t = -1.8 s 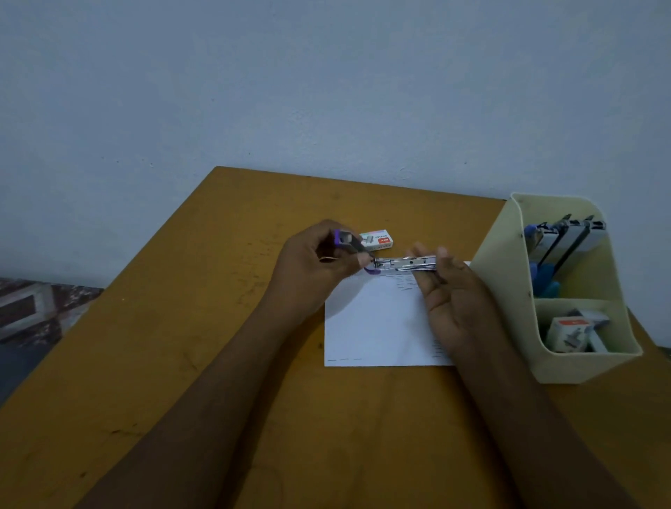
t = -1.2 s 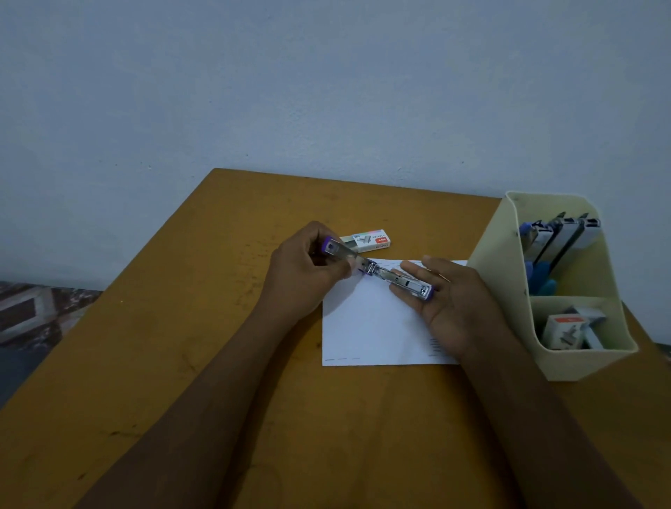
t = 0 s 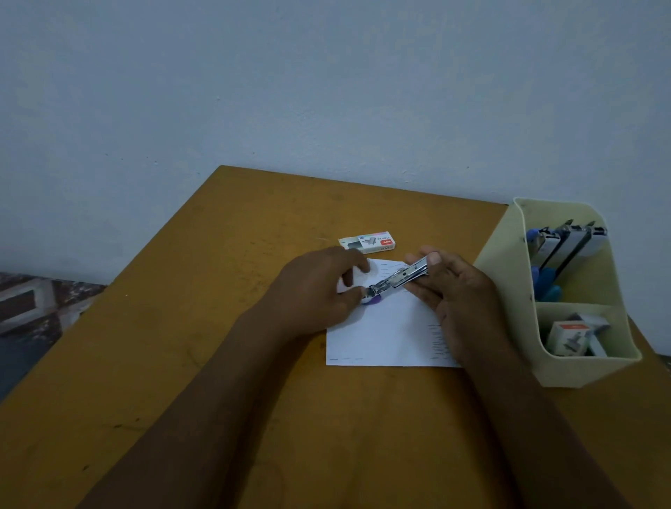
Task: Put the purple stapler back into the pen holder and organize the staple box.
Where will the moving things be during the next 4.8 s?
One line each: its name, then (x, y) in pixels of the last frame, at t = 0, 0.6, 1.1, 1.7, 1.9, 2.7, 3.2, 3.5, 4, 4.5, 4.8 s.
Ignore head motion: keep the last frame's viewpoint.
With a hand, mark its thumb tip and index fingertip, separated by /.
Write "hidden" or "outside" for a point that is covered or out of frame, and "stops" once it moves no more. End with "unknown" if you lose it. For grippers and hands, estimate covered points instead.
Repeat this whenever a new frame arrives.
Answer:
purple stapler: (383, 287) (399, 283) (398, 285) (397, 285) (396, 285) (385, 291) (384, 295) (377, 298) (354, 306) stops
left hand: (368, 286)/(370, 262) (400, 288)/(414, 264) (382, 291)/(370, 291) (384, 292)/(400, 279) (384, 295)/(389, 291) (382, 292)/(378, 284) (393, 276)/(391, 260) (399, 255)/(396, 244) (535, 304)/(533, 303) outside outside
right hand: (429, 254)/(419, 246) (428, 253)/(414, 242) (432, 253)/(418, 243) (429, 253)/(415, 241) (423, 257)/(410, 246) (412, 267)/(405, 263) (407, 273)/(408, 266) (415, 270)/(415, 260) (595, 317)/(577, 299) outside outside

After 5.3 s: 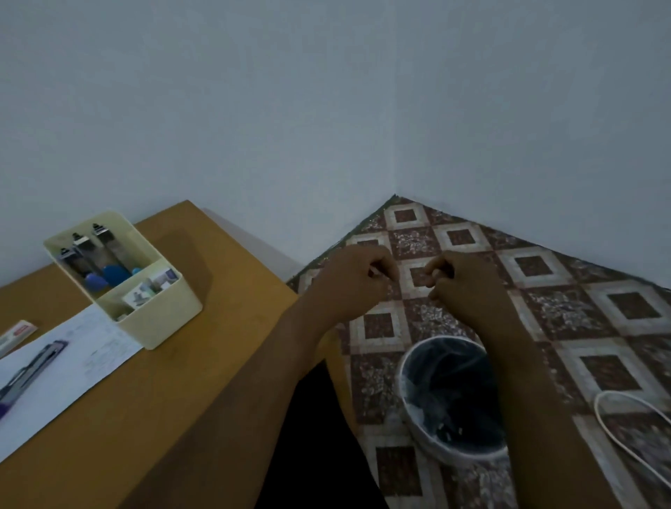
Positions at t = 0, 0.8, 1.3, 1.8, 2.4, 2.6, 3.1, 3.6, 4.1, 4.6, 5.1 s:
small white and red staple box: (14, 337) (14, 337) (14, 337) outside outside outside outside outside outside outside hidden
left hand: (378, 276)/(395, 279) outside/(13, 337) outside outside outside outside outside outside outside outside outside
right hand: (438, 274)/(424, 274) (68, 310)/(62, 321) (3, 342)/outside (30, 335)/(1, 325) (31, 342)/(1, 340) (32, 344)/(1, 343) (31, 347)/outside (28, 348)/outside (24, 350)/outside (28, 348)/(3, 345) outside

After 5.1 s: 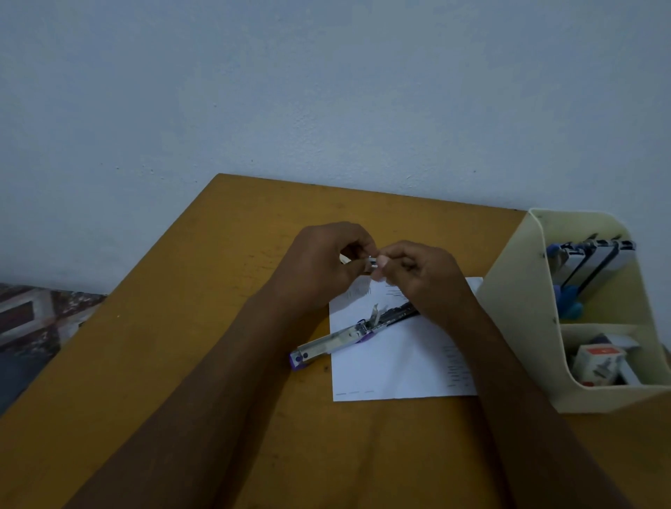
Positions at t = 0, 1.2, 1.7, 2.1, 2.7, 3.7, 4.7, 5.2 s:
purple stapler: (361, 331) (370, 292) (360, 286) (358, 286) (359, 286) (367, 281) (372, 282) (359, 280)
short strip of staples: (372, 262) (383, 266) (369, 278) (366, 282) (364, 286) hidden hidden hidden
left hand: (366, 262)/(372, 252) (359, 295)/(351, 284) (356, 286)/(350, 275) (356, 286)/(350, 275) (355, 287)/(350, 275) (360, 269)/(362, 257) (361, 277)/(376, 271) (347, 290)/(353, 265)
right hand: (380, 258)/(373, 259) (390, 267)/(382, 261) (376, 278)/(368, 270) (375, 281)/(367, 270) (368, 289)/(354, 277) (395, 281)/(384, 273) (395, 282)/(385, 272) (395, 276)/(389, 271)

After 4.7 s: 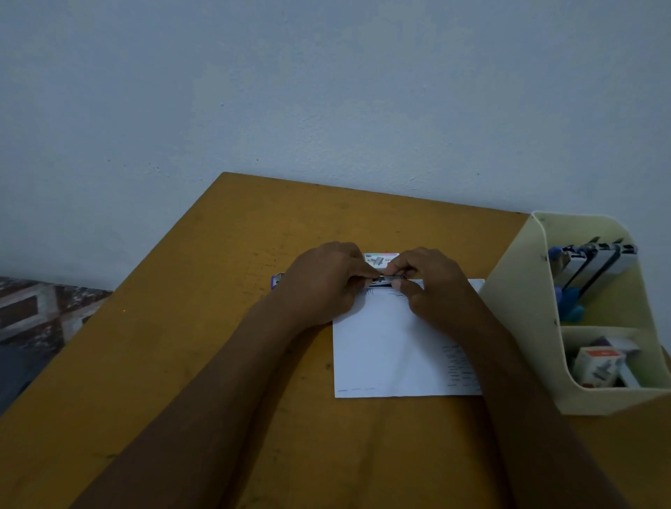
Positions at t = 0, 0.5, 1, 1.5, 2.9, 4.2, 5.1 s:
purple stapler: (374, 281) (362, 279) (356, 270) (354, 272) (312, 285) (356, 288) (368, 289)
left hand: (364, 277)/(379, 271) (350, 289)/(356, 264) (331, 270)/(323, 255) (357, 255)/(347, 235) (333, 299)/(338, 277) (380, 299)/(382, 273) (395, 301)/(370, 295)
right hand: (397, 282)/(388, 272) (398, 276)/(392, 271) (401, 268)/(396, 270) (386, 256)/(390, 265) (392, 271)/(389, 269) (398, 262)/(399, 262) (395, 265)/(395, 265)

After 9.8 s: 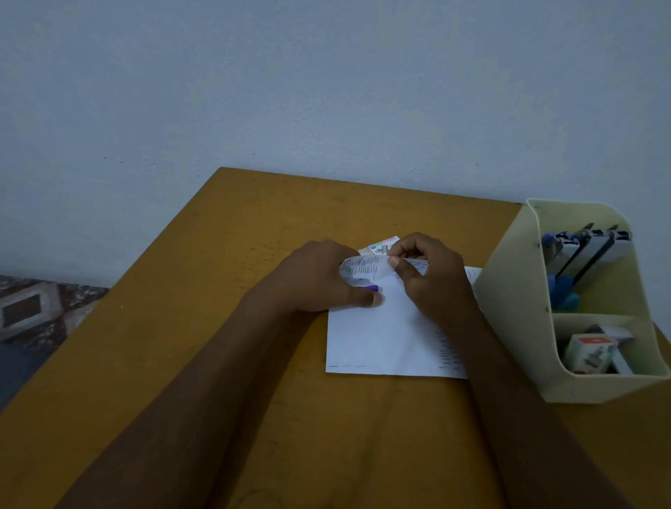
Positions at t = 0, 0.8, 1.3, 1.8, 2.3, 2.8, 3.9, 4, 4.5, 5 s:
purple stapler: (368, 288) (375, 282) (375, 281) (373, 288) (373, 282) (373, 281) (332, 240) (330, 242) (334, 208) (457, 187)
left hand: (385, 291)/(363, 281) (393, 286)/(362, 281) (392, 282)/(363, 282) (387, 296)/(356, 288) (390, 289)/(362, 287) (387, 283)/(354, 286) (339, 236)/(325, 240) (336, 237)/(331, 234) (340, 204)/(329, 195) (457, 188)/(444, 154)
right hand: (392, 257)/(393, 257) (392, 257)/(392, 257) (392, 258)/(392, 257) (392, 256)/(392, 255) (392, 257)/(393, 256) (392, 258)/(392, 257) (387, 270)/(385, 263) (387, 271)/(387, 263) (394, 282)/(387, 279) (539, 255)/(512, 255)

